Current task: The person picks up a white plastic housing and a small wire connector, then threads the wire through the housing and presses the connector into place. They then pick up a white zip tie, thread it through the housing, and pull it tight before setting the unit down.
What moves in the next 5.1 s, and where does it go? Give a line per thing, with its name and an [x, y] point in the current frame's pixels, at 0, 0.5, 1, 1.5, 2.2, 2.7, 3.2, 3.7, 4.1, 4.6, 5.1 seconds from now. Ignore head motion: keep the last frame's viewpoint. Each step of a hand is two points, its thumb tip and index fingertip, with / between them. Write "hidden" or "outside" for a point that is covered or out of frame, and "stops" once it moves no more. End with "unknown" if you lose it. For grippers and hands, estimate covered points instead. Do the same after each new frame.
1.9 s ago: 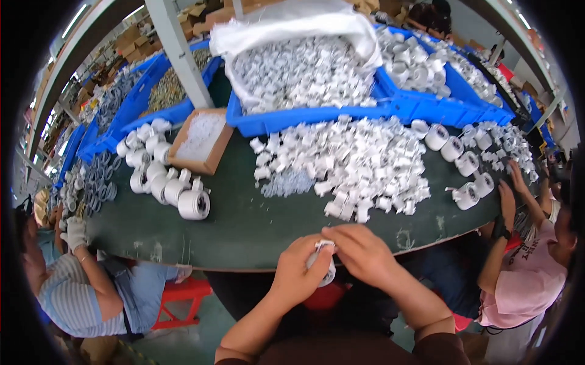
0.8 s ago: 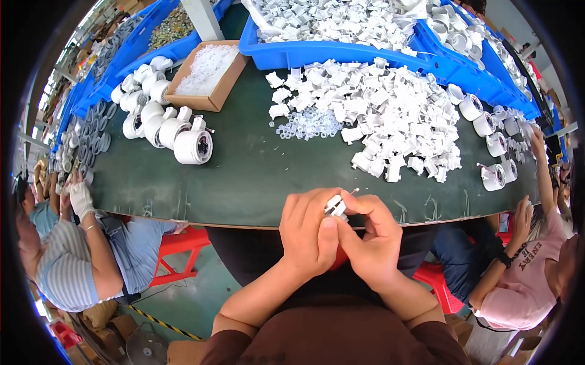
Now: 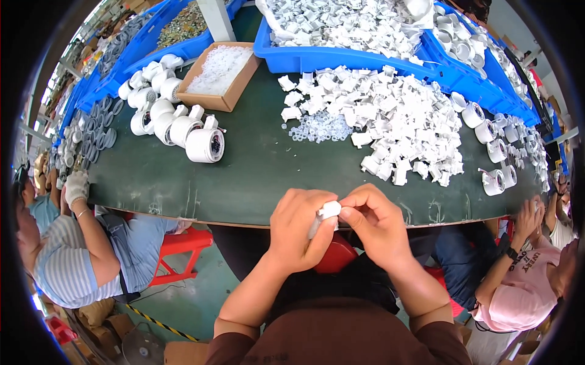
white cylindrical housing with wire: [322, 219] [317, 210] [336, 218] [346, 218] [342, 218] [293, 201] [200, 147] [194, 161] stops
white cylindrical housing with wire: [493, 182] [493, 182] [493, 182] [493, 182] [493, 182] [493, 182] [493, 182] [493, 182] [479, 182] [383, 228] [333, 225]
small white plastic clip: [330, 209] [330, 199] [342, 208] hidden hidden hidden hidden hidden hidden hidden hidden
left hand: [331, 216]/[332, 199] [327, 206]/[329, 191] [340, 218]/[343, 201] [347, 216]/[343, 201] [342, 214]/[341, 204] [293, 200]/[288, 191] [206, 147]/[198, 137] [243, 179]/[237, 161] [302, 211]/[306, 195] [363, 245]/[362, 205] [334, 234]/[332, 196]
right hand: [344, 211]/[341, 205] [327, 141]/[325, 139] [358, 189]/[352, 181] [353, 209]/[347, 202] [351, 203]/[343, 196] [396, 193]/[398, 189] [500, 156]/[513, 153] [481, 150]/[487, 144] [466, 184]/[480, 172] [380, 241]/[380, 208] [345, 209]/[340, 197]

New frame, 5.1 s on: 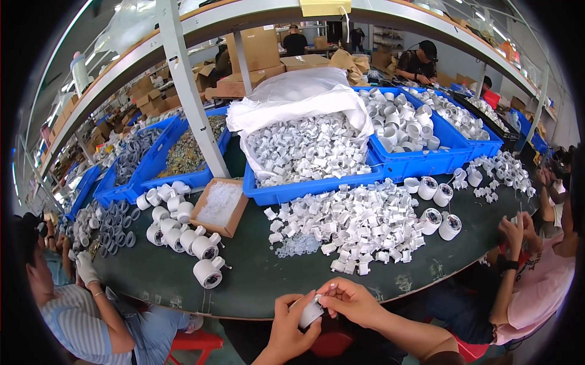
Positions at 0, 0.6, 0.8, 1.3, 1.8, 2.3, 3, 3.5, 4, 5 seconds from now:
white cylindrical housing with wire: [311, 312] [307, 302] [303, 297] [310, 302] [312, 301] [323, 316] [315, 314] [306, 296] [302, 302] [292, 304]
small white plastic clip: hidden hidden hidden hidden hidden [356, 277] [338, 293] [318, 295] stops
left hand: [318, 321]/[310, 293] [318, 297]/[315, 291] [313, 295]/[311, 289] [318, 301]/[316, 294] [321, 298]/[319, 292] [326, 304]/[330, 302] [317, 305]/[319, 300] [310, 300]/[311, 283] [316, 301]/[315, 288] [314, 304]/[308, 293]
right hand: [322, 301]/[318, 294] [330, 298]/[328, 294] [324, 296]/[322, 292] [325, 298]/[324, 295] [366, 270]/[372, 256] [359, 275]/[362, 273] [341, 302]/[335, 287] [320, 306]/[317, 288] [320, 306]/[319, 291] [320, 269]/[317, 264]

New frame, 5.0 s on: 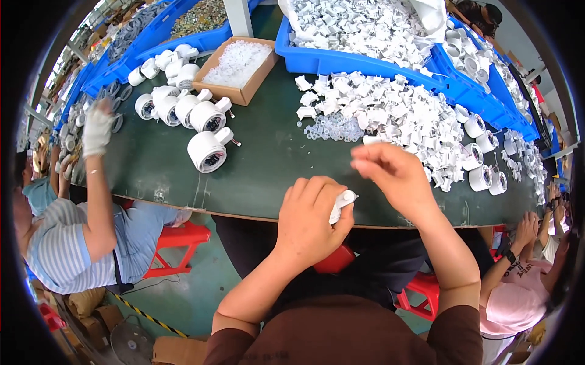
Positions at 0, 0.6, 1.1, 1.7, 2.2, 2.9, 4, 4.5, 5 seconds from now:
white cylindrical housing with wire: [339, 207] [350, 204] [346, 210] [206, 129] hidden hidden hidden hidden hidden
white cylindrical housing with wire: [480, 178] [480, 178] [480, 178] [480, 178] [480, 178] [479, 173] [346, 196] [339, 202] [337, 209]
white cylindrical housing with wire: [207, 117] [207, 117] [207, 117] [187, 104] hidden hidden hidden hidden hidden
left hand: [344, 208]/[342, 193] [352, 205]/[350, 187] [349, 209]/[348, 198] [220, 134]/[205, 120] [209, 122]/[182, 95] [289, 185]/[286, 162] [345, 206]/[347, 180] [344, 199]/[345, 190] [341, 202]/[341, 196]
right hand: [361, 164]/[358, 157] [354, 193]/[355, 190] [359, 191]/[355, 186] [360, 197]/[356, 197] [362, 207]/[357, 201] [465, 176]/[484, 161] [360, 207]/[364, 172] [355, 198]/[358, 192] [392, 184]/[396, 175]

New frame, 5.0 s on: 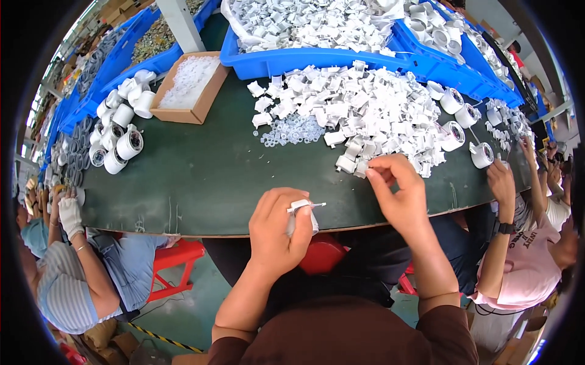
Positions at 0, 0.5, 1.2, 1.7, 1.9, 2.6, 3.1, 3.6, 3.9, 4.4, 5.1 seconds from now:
white cylindrical housing with wire: [303, 219] [301, 226] [321, 239] [307, 237] [308, 243] [300, 204] [303, 207] [296, 214] [296, 217] [292, 216] [283, 220]
small white plastic clip: [363, 169] [363, 172] [331, 199] [316, 200] [315, 201] [312, 203] [306, 201] [304, 204] [306, 205] [301, 204] hidden
left hand: [307, 210]/[307, 204] [303, 212]/[308, 208] [321, 222]/[327, 216] [312, 222]/[314, 216] [311, 225]/[315, 222] [301, 207]/[300, 186] [310, 213]/[308, 193] [304, 213]/[301, 193] [305, 212]/[298, 200] [300, 212]/[294, 200] [294, 212]/[287, 203]
right hand: [364, 181]/[366, 171] [359, 182]/[366, 172] [328, 205]/[328, 197] [329, 211]/[321, 195] [330, 219]/[317, 206] [315, 218]/[310, 190] [312, 218]/[311, 195] [322, 157]/[322, 154] [303, 141]/[302, 138] [320, 196]/[313, 191] [304, 200]/[298, 197]

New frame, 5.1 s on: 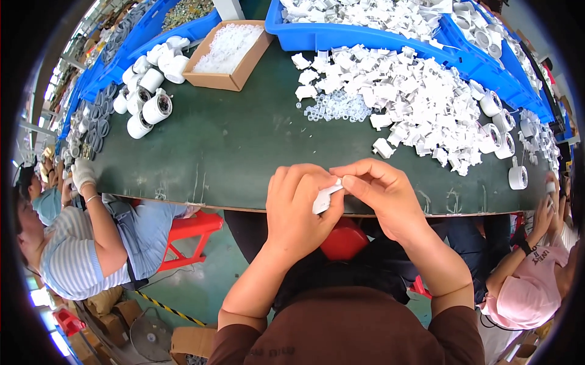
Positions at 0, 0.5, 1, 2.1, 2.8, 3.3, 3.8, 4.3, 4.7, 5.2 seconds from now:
white cylindrical housing with wire: [324, 198] [230, 156] [161, 128] stops
white cylindrical housing with wire: [489, 139] [489, 139] [487, 139] [331, 193] [332, 201] [314, 196] [332, 182] [334, 185] [335, 185] [329, 191]
small white plastic clip: [383, 148] [383, 148] [383, 148] [383, 148] [385, 147] [360, 183] [342, 183] [339, 185] [340, 185] [328, 189]
left hand: [332, 191]/[329, 180] [244, 159]/[231, 137] [286, 172]/[278, 137] [338, 191]/[336, 178] [339, 193]/[339, 185] [314, 186]/[318, 182] [326, 187]/[332, 171] [336, 194]/[338, 171] [341, 195]/[340, 173] [323, 193]/[323, 173]
right hand: [346, 180]/[339, 176] [386, 184]/[383, 175] [482, 151]/[498, 131] [353, 189]/[353, 182] [386, 164]/[386, 149] [359, 196]/[354, 170] [341, 198]/[338, 171] [338, 200]/[342, 174] [341, 200]/[346, 174] [330, 201]/[336, 180]

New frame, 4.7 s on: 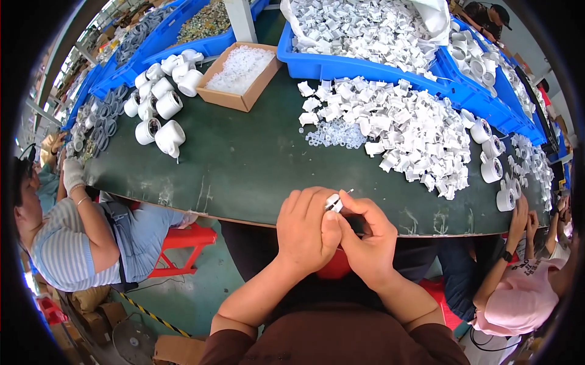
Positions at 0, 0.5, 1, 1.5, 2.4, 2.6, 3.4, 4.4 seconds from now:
white cylindrical housing with wire: [332, 205] [329, 211] [315, 208] [305, 208] [312, 220] [312, 220] [315, 213] [300, 202]
small white plastic clip: [336, 205] [323, 208] [305, 199] [298, 198] [314, 216] [316, 215] [321, 207] hidden
left hand: [337, 214]/[336, 195] [321, 211]/[321, 194] [304, 199]/[303, 186] [304, 201]/[297, 186] [315, 224]/[324, 194] [322, 225]/[332, 192] [326, 218]/[330, 201] [299, 190]/[300, 180]
right hand: [336, 219]/[342, 196] [326, 219]/[333, 200] [319, 213]/[328, 199] [316, 207]/[317, 194] [326, 216]/[323, 217] [328, 216]/[324, 216] [334, 211]/[328, 211] [312, 190]/[309, 193]

